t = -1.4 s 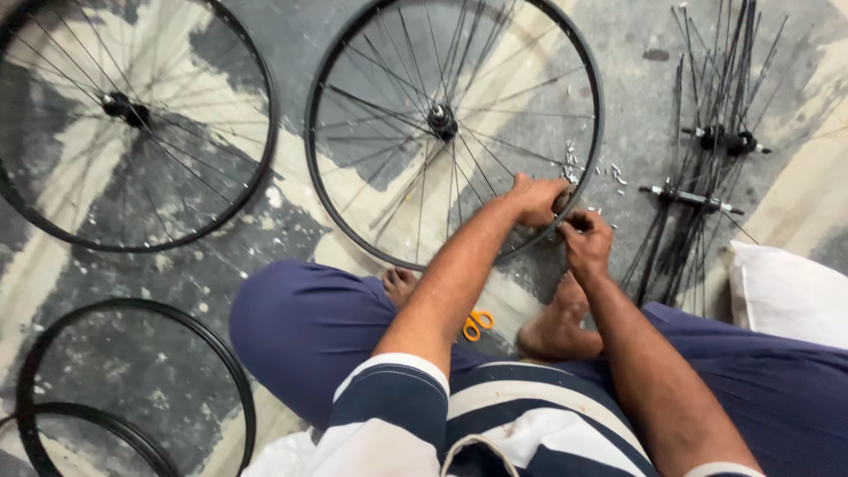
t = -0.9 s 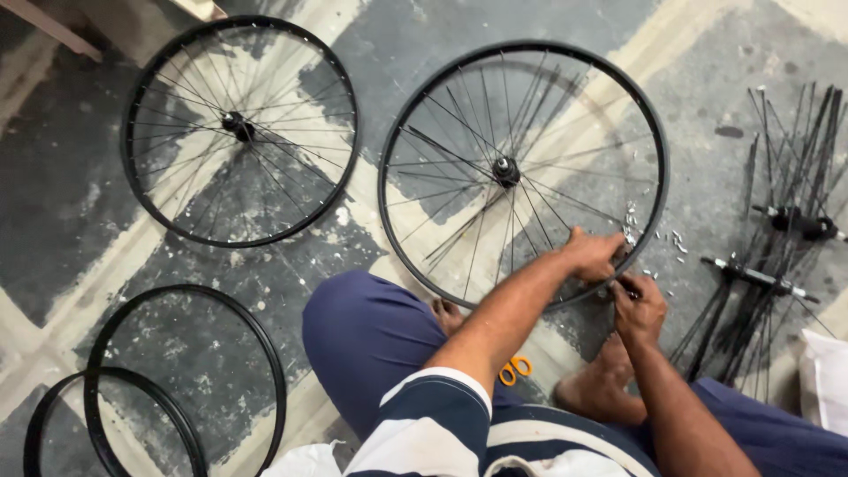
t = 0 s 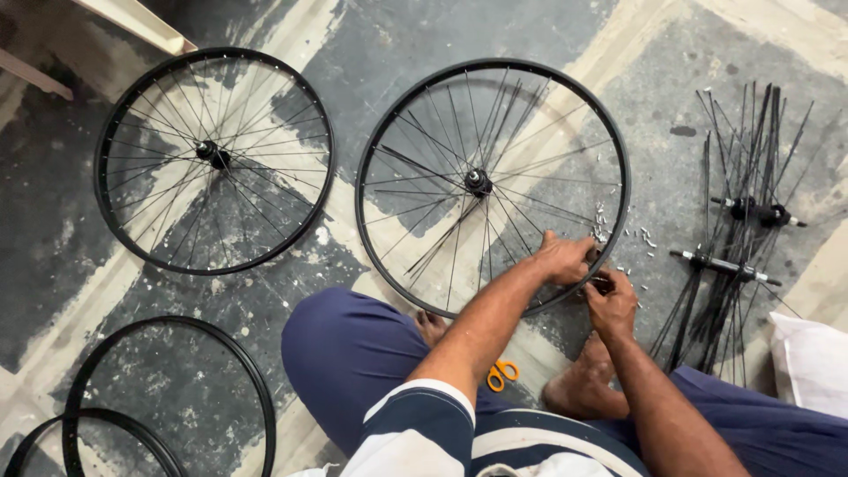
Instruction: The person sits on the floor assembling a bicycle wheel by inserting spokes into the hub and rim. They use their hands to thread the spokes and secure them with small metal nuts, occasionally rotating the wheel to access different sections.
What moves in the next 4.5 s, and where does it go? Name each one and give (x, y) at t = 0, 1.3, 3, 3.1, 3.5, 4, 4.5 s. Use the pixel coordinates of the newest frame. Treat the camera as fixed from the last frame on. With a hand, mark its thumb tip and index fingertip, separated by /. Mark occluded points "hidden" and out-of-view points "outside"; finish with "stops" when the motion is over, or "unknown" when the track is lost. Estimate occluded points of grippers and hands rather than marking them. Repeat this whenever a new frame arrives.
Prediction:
partly laced black bicycle wheel: (484, 184) (484, 188) (518, 190) (513, 189) (504, 176) (503, 189) (478, 171)
right hand: (586, 283)/(596, 272) (586, 286)/(595, 276) (543, 231)/(532, 199) (525, 228)/(516, 210) (503, 217)/(504, 199) (501, 222)/(505, 205) (556, 224)/(565, 207)

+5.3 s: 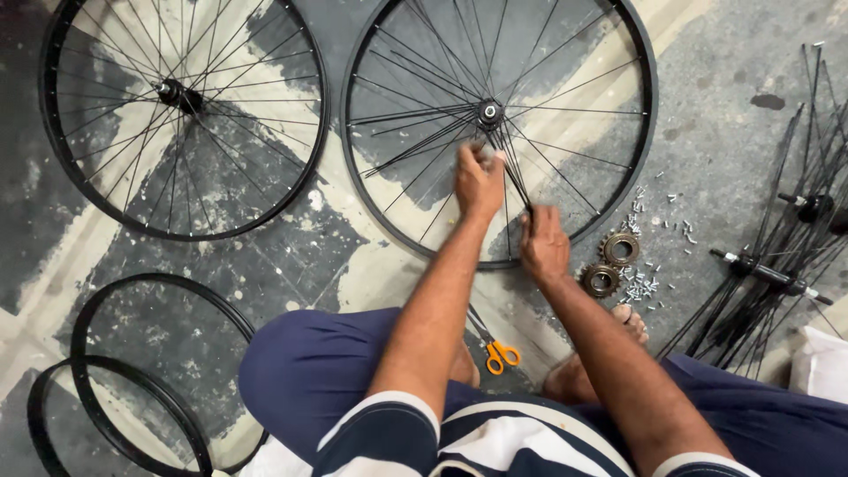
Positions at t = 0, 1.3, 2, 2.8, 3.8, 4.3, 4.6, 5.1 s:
partly laced black bicycle wheel: (493, 117) (493, 128) (500, 132) (499, 137) (504, 138) (503, 138) (500, 139) (490, 125)
left hand: (500, 155)/(478, 144) (508, 155)/(497, 151) (501, 167)/(481, 154) (492, 176)/(475, 159) (485, 164)/(487, 166) (490, 163)/(482, 165) (485, 172)/(471, 155) (480, 188)/(469, 169)
right hand: (525, 217)/(531, 211) (568, 204)/(576, 211) (526, 204)/(527, 203) (501, 190)/(505, 182) (499, 190)/(493, 197) (492, 200)/(492, 203) (498, 214)/(500, 218) (500, 211)/(501, 206)

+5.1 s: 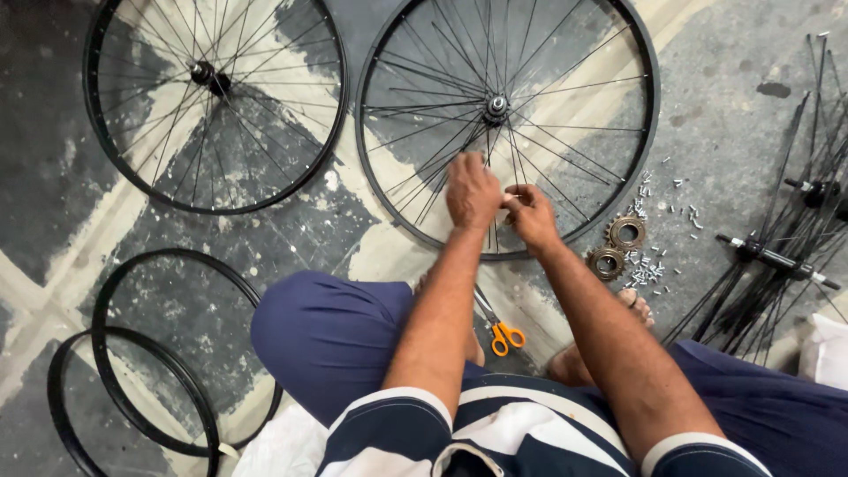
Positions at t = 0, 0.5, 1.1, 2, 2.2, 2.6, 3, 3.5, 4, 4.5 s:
partly laced black bicycle wheel: (500, 110) (486, 107) (490, 121) (476, 114) (484, 111) (502, 98) (516, 72) (510, 122) (496, 23) (518, 80)
left hand: (487, 173)/(476, 154) (490, 167)/(499, 169) (507, 176)/(492, 171) (511, 228)/(498, 218) (517, 239)/(505, 223) (550, 222)/(534, 206) (566, 178)/(553, 161) (551, 203)/(545, 190) (552, 148)/(534, 130) (559, 190)/(549, 171)
right hand: (506, 198)/(507, 192) (488, 234)/(487, 228) (578, 214)/(597, 218) (573, 214)/(590, 214) (601, 214)/(613, 210) (628, 276)/(654, 241) (670, 170)/(690, 142) (710, 235)/(718, 198) (637, 268)/(633, 235) (643, 335)/(646, 298)

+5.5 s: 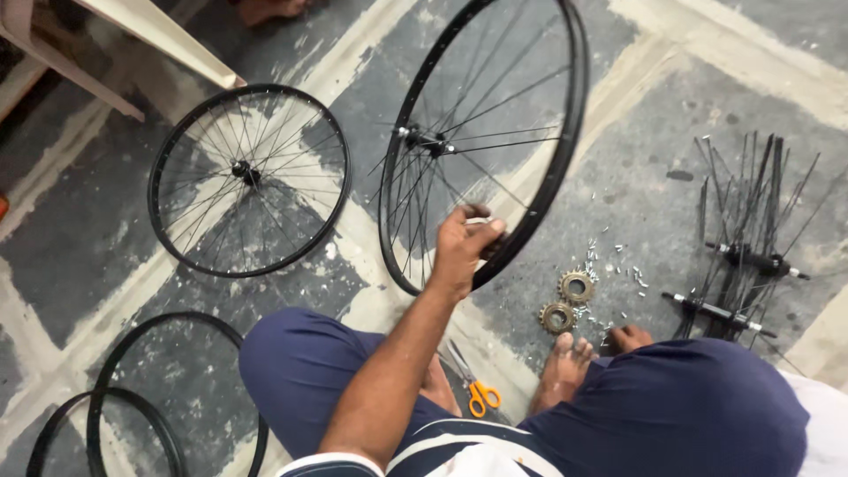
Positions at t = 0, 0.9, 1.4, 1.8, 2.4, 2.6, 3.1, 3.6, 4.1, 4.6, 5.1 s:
partly laced black bicycle wheel: (440, 143) (466, 183) (477, 170) (483, 161) (483, 165) (485, 168) (486, 168) (487, 170) (482, 160) (486, 161) (494, 162)
left hand: (498, 226)/(488, 213) (516, 288)/(502, 274) (532, 270)/(520, 265) (544, 249)/(533, 252) (537, 251)/(529, 256) (536, 251)/(530, 255) (534, 253)/(538, 262) (526, 252)/(533, 264) (532, 258)/(540, 266) (521, 249)/(538, 260) (538, 244)/(546, 249)
right hand: (603, 341)/(604, 329) (641, 331)/(646, 328) (796, 301)/(794, 289) (567, 169)/(575, 165) (502, 174)/(503, 175) (505, 180)/(507, 181) (496, 179)/(505, 181) (501, 180)/(508, 184) (482, 169)/(492, 173) (509, 177)/(512, 178) (630, 196)/(634, 202)

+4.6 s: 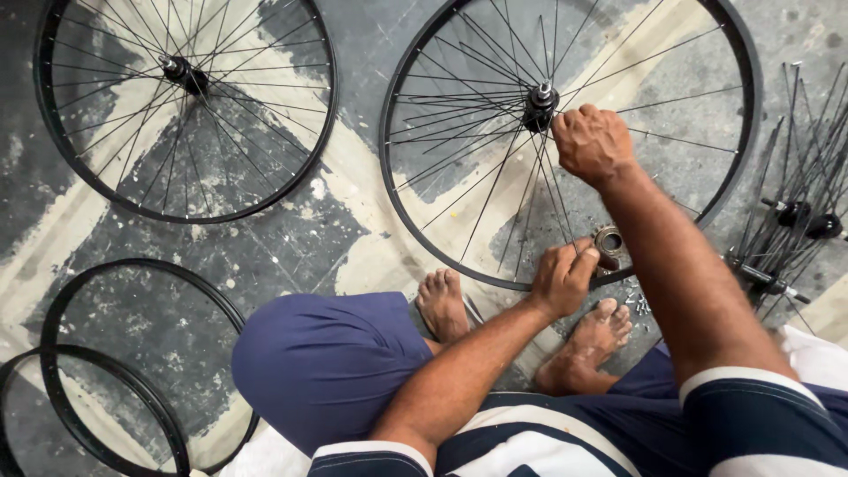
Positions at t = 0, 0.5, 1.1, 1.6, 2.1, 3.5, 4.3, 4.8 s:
partly laced black bicycle wheel: (543, 113) (552, 113) (559, 120) (564, 108) (559, 101) (557, 119) (554, 112) (560, 110)
left hand: (590, 250)/(604, 262) (600, 234)/(602, 238) (612, 244)/(597, 238) (624, 229)/(603, 227) (622, 224)/(596, 218) (536, 140)/(533, 137) (588, 128)/(575, 131) (584, 126)/(574, 131)
right hand: (563, 134)/(565, 134) (719, 179)/(719, 185) (702, 220)/(693, 242) (652, 270)/(652, 262) (665, 251)/(657, 256) (608, 245)/(610, 254) (602, 253)/(607, 261) (604, 255)/(613, 270)

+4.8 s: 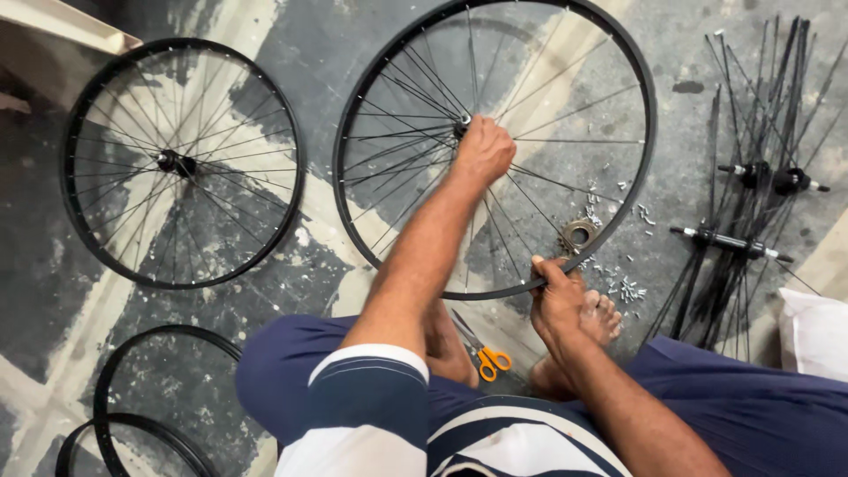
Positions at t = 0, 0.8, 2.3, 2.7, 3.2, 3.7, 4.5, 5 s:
partly laced black bicycle wheel: (473, 135) (435, 127) (357, 244) (366, 239) (378, 233) (356, 247) (377, 237) (362, 221)
left hand: (504, 144)/(497, 149) (469, 168)/(460, 174) (383, 308)/(389, 314) (368, 294)/(383, 333) (373, 304)/(383, 344) (375, 308)/(388, 344) (401, 300)/(418, 318) (420, 255)/(444, 262)
right hand: (538, 259)/(549, 271) (500, 256)/(517, 279) (391, 205)/(403, 216) (415, 227)/(421, 229) (445, 211)/(448, 213) (377, 219)/(379, 215) (448, 190)/(477, 200) (505, 248)/(535, 222)

